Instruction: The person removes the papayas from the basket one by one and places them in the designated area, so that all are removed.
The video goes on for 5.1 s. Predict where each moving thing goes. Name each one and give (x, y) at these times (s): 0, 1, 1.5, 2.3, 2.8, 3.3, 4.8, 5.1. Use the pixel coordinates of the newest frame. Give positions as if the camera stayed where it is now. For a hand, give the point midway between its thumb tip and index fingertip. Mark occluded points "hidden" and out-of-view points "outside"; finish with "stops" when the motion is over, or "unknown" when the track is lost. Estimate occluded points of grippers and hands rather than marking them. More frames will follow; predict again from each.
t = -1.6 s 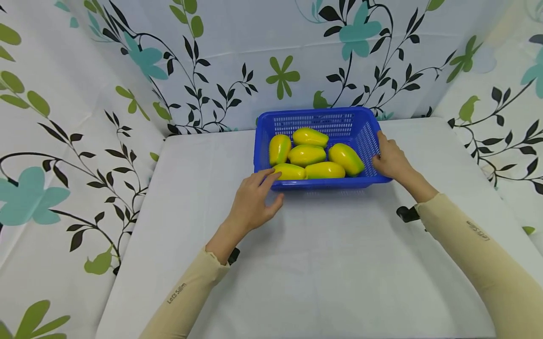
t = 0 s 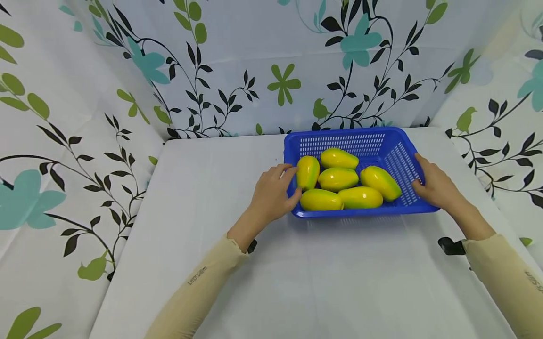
yellow-green papaya: (308, 172) (305, 169) (303, 168) (306, 167) (308, 163) (311, 153) (263, 152) (269, 158)
left hand: (295, 179) (322, 166) (329, 166) (317, 168) (320, 174) (320, 164) (267, 154) (274, 161)

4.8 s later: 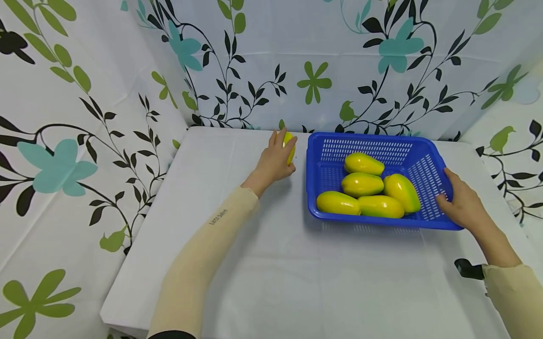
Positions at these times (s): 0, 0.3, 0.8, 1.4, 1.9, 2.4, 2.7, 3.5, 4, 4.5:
yellow-green papaya: (288, 148) (294, 154) (297, 161) (296, 165) stops
left hand: (290, 151) (296, 158) (300, 163) (302, 152) (302, 141) (332, 152) (348, 173) (349, 202) (347, 206) (351, 201)

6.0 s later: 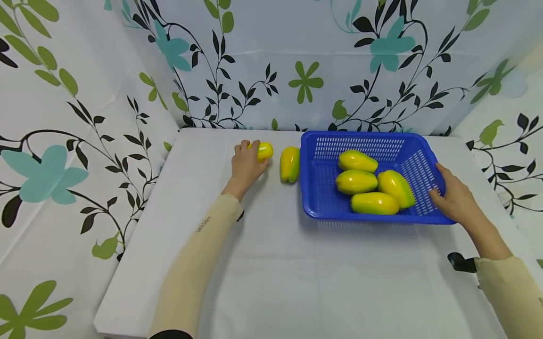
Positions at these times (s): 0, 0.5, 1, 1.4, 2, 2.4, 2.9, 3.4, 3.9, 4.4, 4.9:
yellow-green papaya: (259, 152) (269, 143) stops
yellow-green papaya: (356, 183) (356, 183) (356, 183) (356, 183) (356, 183) (362, 182) (360, 182) (358, 186) (356, 185) (347, 171) (329, 150)
left hand: (259, 150) (267, 145) (266, 142) (279, 131) (363, 166) (364, 176) (361, 183) (357, 187) (354, 185) (344, 172) (324, 152)

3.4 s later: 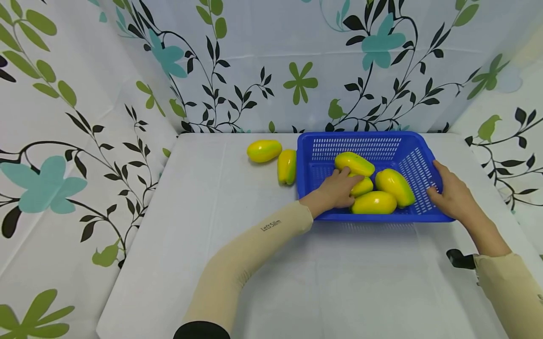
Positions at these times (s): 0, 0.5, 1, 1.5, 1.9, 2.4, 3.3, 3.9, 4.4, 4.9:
yellow-green papaya: (356, 186) (353, 185) (343, 172) (324, 151) (305, 146) (270, 150) (234, 154) (240, 155) stops
left hand: (355, 187) (351, 185) (340, 172) (320, 153) (301, 148) (267, 150) (232, 152) (237, 153) (245, 145) (281, 134)

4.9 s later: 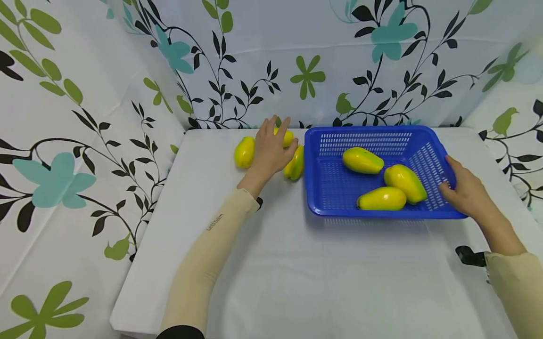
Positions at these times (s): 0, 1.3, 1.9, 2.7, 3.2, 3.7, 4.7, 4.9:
yellow-green papaya: (363, 160) (363, 160) (363, 160) (366, 162) (374, 170) (373, 178) (359, 155) (351, 150)
left hand: (288, 130) (353, 142) (368, 153) (368, 156) (375, 167) (375, 177) (357, 157) (350, 152)

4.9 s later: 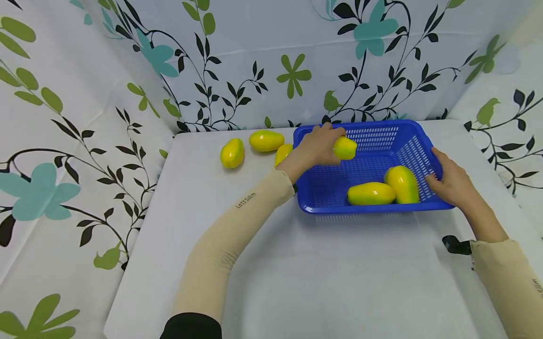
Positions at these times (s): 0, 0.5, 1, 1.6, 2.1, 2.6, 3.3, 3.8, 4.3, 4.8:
yellow-green papaya: (339, 147) (297, 136) (259, 146) (260, 155) (260, 158) (265, 167) stops
left hand: (338, 149) (298, 135) (261, 145) (261, 155) (262, 158) (272, 140) (323, 139) (367, 156) (378, 166) (385, 183)

